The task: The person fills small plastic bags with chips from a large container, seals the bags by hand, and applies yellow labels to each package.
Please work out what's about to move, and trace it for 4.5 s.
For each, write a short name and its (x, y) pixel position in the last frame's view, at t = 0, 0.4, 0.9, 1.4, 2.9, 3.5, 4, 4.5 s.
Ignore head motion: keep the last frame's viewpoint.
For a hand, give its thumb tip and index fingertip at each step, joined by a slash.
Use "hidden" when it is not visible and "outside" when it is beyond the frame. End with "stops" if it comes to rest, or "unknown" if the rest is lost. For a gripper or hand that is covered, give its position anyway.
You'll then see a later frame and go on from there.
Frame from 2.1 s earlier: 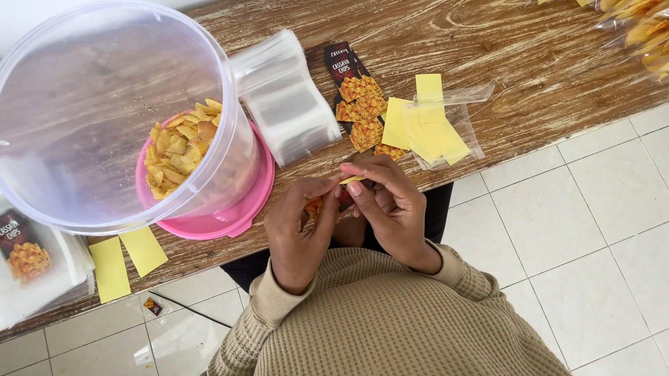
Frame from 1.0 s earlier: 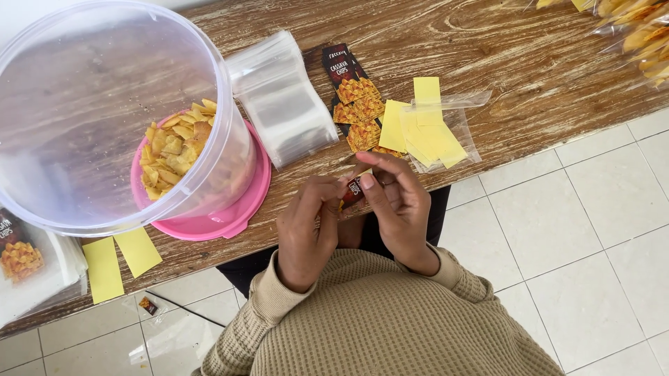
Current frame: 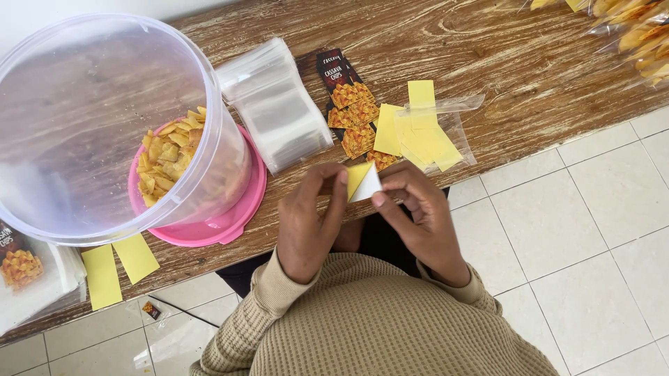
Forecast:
cassava chips sticker label: (367, 185) (486, 149) (445, 156) (449, 154) (431, 120) (427, 122) stops
yellow sticker backing paper: (358, 176) (364, 158) (375, 168) stops
left hand: (343, 177)/(343, 169) (350, 148)/(348, 139) (436, 181)/(428, 156) (436, 165)/(433, 157) (416, 149)/(416, 80) (414, 149)/(415, 104) (415, 149)/(412, 111) (417, 149)/(410, 112)
right hand: (375, 194)/(374, 193) (506, 168)/(510, 173) (466, 175)/(466, 176) (460, 158)/(464, 153) (446, 116)/(442, 116) (440, 118)/(439, 119) (441, 121)/(443, 121) (437, 118)/(451, 112)

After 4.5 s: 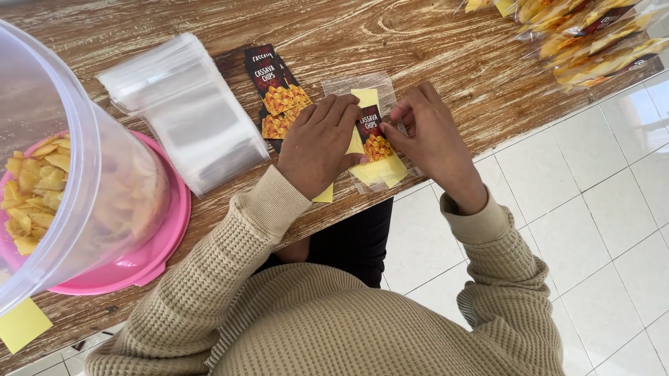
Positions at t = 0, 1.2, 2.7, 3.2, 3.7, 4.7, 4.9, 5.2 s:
cassava chips sticker label: (373, 134) (369, 139) (369, 137) (371, 137) (392, 78) (286, 133) (294, 130) (300, 135)
clear plastic zip bag: (372, 135) (372, 135) (372, 135) (376, 132) (406, 68) (292, 126) (300, 125) (304, 128)
left hand: (365, 160)/(357, 120) (367, 165)/(352, 90) (364, 169)/(352, 93) (365, 166)/(356, 93) (337, 81)/(336, 41) (303, 215)/(306, 177) (298, 212)/(306, 182) (302, 221)/(314, 194)
right hand: (385, 128)/(398, 120) (374, 123)/(349, 119) (397, 143)/(365, 140) (397, 96)/(397, 86) (465, 75)/(470, 67) (305, 233)/(334, 180) (309, 233)/(339, 182) (312, 233)/(344, 182)

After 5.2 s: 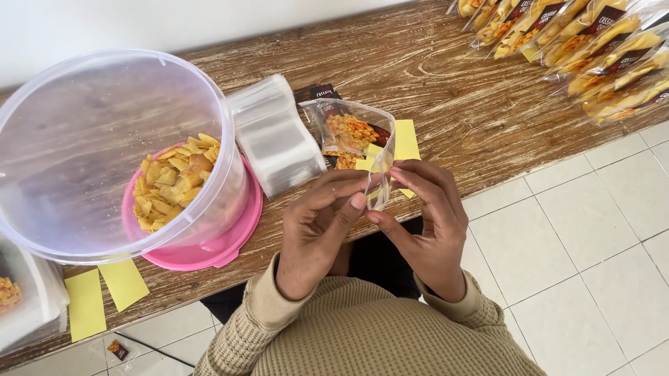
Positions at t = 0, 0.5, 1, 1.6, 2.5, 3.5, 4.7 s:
cassava chips sticker label: (366, 133) (363, 140) (353, 146) (337, 150) (340, 167) (348, 191) (350, 170)
clear plastic zip bag: (360, 141) (357, 146) (346, 152) (335, 158) (339, 177) (345, 191) (351, 172)
left hand: (363, 196)/(373, 177) (359, 198)/(369, 180) (361, 201)/(368, 194) (377, 206)/(376, 203) (382, 211)/(392, 203) (392, 252)/(382, 243) (405, 232)/(400, 208)
right hand: (369, 209)/(396, 168) (377, 213)/(396, 175) (370, 220)/(390, 178) (377, 207)/(387, 179) (390, 199)/(383, 191) (386, 227)/(369, 205) (397, 208)/(396, 199)

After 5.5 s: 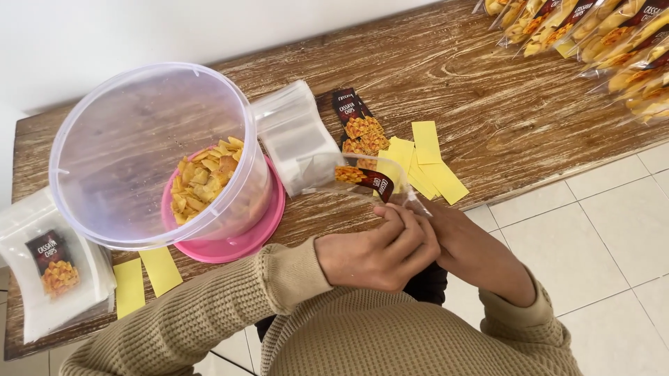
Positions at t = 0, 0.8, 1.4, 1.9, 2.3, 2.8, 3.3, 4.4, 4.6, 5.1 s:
cassava chips sticker label: (365, 180) (375, 168) (391, 137) (397, 155) (393, 163) (389, 173) (386, 182) (379, 194) (383, 199) (376, 195)
clear plastic zip bag: (363, 181) (373, 176) (388, 140) (397, 155) (379, 161) (376, 166) (381, 180) (384, 197) stops
left hand: (419, 231)/(414, 221) (422, 229)/(419, 218) (432, 198)/(439, 179) (462, 207)/(443, 196) (453, 190)/(460, 199) (446, 191)/(465, 213) (474, 235)/(464, 206) (442, 217)/(445, 207) (449, 228)/(450, 221) (426, 216)/(431, 203)
right hand: (411, 234)/(383, 206) (414, 200)/(412, 207) (417, 193)/(440, 182) (445, 203)/(426, 204) (456, 211)/(452, 202) (449, 240)/(431, 234) (433, 228)/(420, 217) (422, 247)/(411, 229) (399, 244)/(411, 219) (398, 240)/(402, 224)

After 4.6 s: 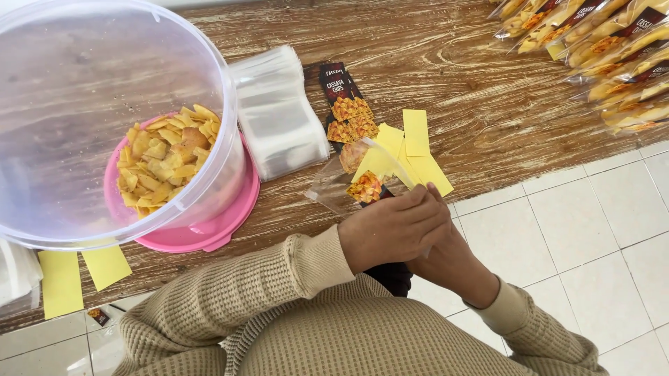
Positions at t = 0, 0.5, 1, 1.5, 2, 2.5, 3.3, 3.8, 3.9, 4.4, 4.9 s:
cassava chips sticker label: (372, 190) (366, 186) (410, 231) (408, 239) (402, 236) (403, 205) (334, 223) (340, 222) (337, 221) (336, 235) (333, 235)
clear plastic zip bag: (372, 191) (372, 191) (388, 209) (388, 212) (381, 213) (394, 200) (321, 218) (329, 214) (329, 213) (319, 226) (310, 226)
left hand: (442, 229)/(442, 219) (421, 215)/(427, 201) (408, 201)/(410, 193) (411, 207)/(409, 194) (400, 199)/(404, 193) (389, 281)/(413, 255) (308, 235)/(305, 182) (357, 239)/(359, 188) (355, 237)/(350, 186) (297, 298)/(322, 176) (296, 277)/(284, 173)
right hand: (383, 237)/(397, 212) (384, 234)/(389, 218) (399, 231)/(394, 223) (387, 232)/(382, 231) (373, 234)/(373, 215) (367, 236)/(375, 193) (327, 230)/(340, 193) (319, 231)/(328, 195) (318, 233)/(327, 198) (320, 242)/(324, 209) (314, 250)/(313, 220)

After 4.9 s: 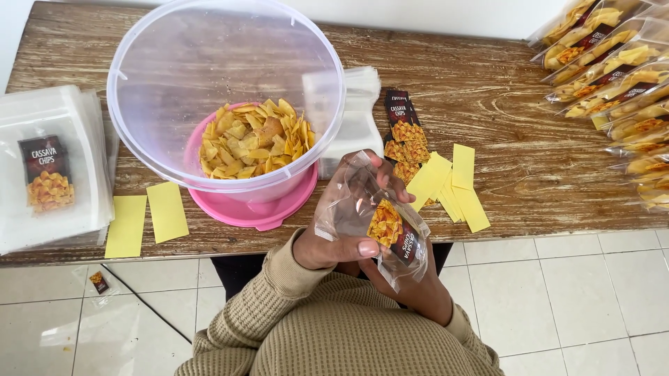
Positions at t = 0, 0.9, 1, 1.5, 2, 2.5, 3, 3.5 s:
cassava chips sticker label: (395, 232) (385, 231) (376, 226) (382, 244) (44, 308) outside (59, 231) outside
clear plastic zip bag: (375, 219) (370, 224) (363, 219) (363, 227) (19, 305) (9, 246) (67, 238) (9, 261)
left hand: (376, 253)/(379, 162) (396, 264)/(400, 182) (383, 252)/(388, 176) (403, 322)/(404, 227) (150, 350)/(101, 253) outside/(11, 208) (88, 246)/(104, 199) (22, 256)/(46, 205)
right hand: (359, 249)/(369, 218) (347, 255)/(350, 228) (350, 259)/(352, 234) (337, 269)/(332, 246) (350, 283)/(333, 271) (266, 167)/(228, 149) (240, 205)/(251, 206) (235, 146)/(232, 147)

